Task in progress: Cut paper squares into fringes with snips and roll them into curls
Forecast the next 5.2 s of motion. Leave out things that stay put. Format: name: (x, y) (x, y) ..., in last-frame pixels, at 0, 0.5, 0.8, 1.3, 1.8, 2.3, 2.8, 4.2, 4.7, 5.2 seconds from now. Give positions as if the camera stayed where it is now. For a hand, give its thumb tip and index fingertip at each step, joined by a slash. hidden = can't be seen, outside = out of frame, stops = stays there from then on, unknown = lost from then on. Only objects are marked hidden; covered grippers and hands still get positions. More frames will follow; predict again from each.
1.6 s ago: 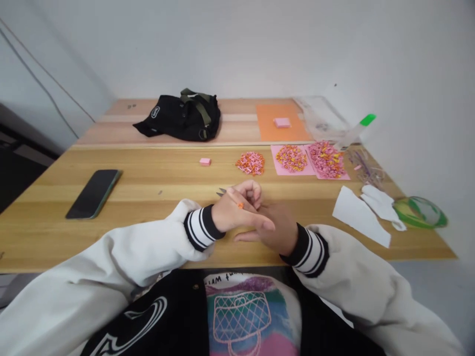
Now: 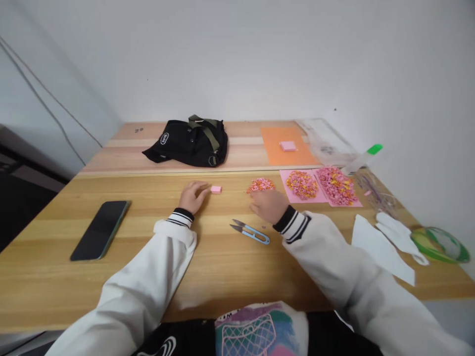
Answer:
blue-handled thread snips: (250, 231) (250, 231) (250, 231) (250, 231) (250, 231) (250, 231) (250, 231) hidden (248, 234) (250, 219)
pink paper square: hidden hidden hidden hidden hidden (216, 187) (218, 181) (229, 212) (225, 208) (225, 208)
left hand: (205, 189)/(206, 186) (206, 195)/(209, 187) (206, 195)/(210, 189) (205, 195)/(208, 190) (205, 195)/(209, 188) (208, 196)/(211, 189) (208, 196)/(212, 189) (232, 211)/(226, 215) (228, 205)/(222, 216) (227, 205)/(223, 215)
right hand: (254, 201)/(256, 198) (216, 188)/(216, 183) (215, 190)/(216, 188) (215, 190)/(214, 187) (214, 190)/(214, 186) (212, 190)/(213, 187) (218, 181)/(214, 181) (231, 214)/(230, 224) (251, 238)/(249, 227) (248, 225)/(247, 223)

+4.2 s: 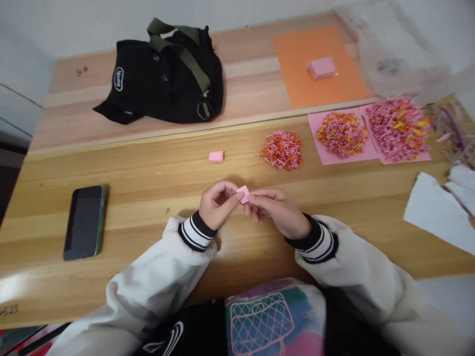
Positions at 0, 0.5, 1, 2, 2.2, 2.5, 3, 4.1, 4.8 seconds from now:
blue-handled thread snips: hidden (266, 209) (269, 192) (252, 212) stops
pink paper square: (243, 194) (236, 189) (235, 188) (231, 187) stops
left hand: (248, 194)/(238, 196) (241, 185)/(233, 198) (239, 185)/(234, 196) (233, 186)/(229, 198) stops
right hand: (246, 198)/(247, 210) (273, 216)/(268, 203) (268, 203)/(266, 200) (244, 203)/(249, 222) (245, 203)/(249, 222) (245, 202)/(248, 221) (245, 202)/(248, 221) (246, 202)/(249, 221) (246, 201)/(239, 210)

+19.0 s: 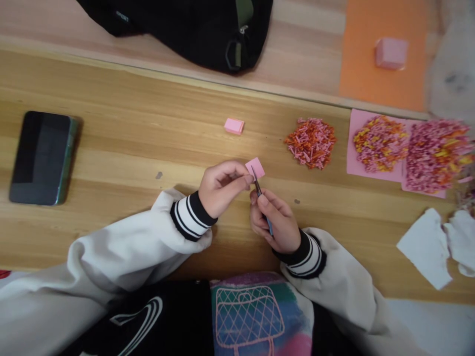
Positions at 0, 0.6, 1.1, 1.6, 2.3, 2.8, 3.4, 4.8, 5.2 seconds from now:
blue-handled thread snips: (262, 202) (260, 202) (285, 189) (285, 192) (287, 190) (285, 191) (282, 190) (265, 197) (264, 197)
pink paper square: (255, 169) (245, 159) (260, 185) (260, 190) (260, 192) (262, 195) (258, 187) (252, 175) (252, 176)
left hand: (259, 177)/(250, 186) (247, 168)/(242, 174) (260, 191)/(253, 199) (263, 188)/(256, 201) (261, 191)/(254, 202) (264, 194)/(258, 201) (262, 184)/(250, 191) (257, 173)/(249, 183) (256, 174)/(248, 183)
right hand: (259, 194)/(254, 203) (261, 199)/(253, 208) (271, 188)/(268, 189) (263, 191)/(264, 200) (267, 190)/(270, 198) (267, 190)/(264, 198) (273, 184)/(265, 195) (269, 186)/(257, 205) (269, 185)/(257, 204)

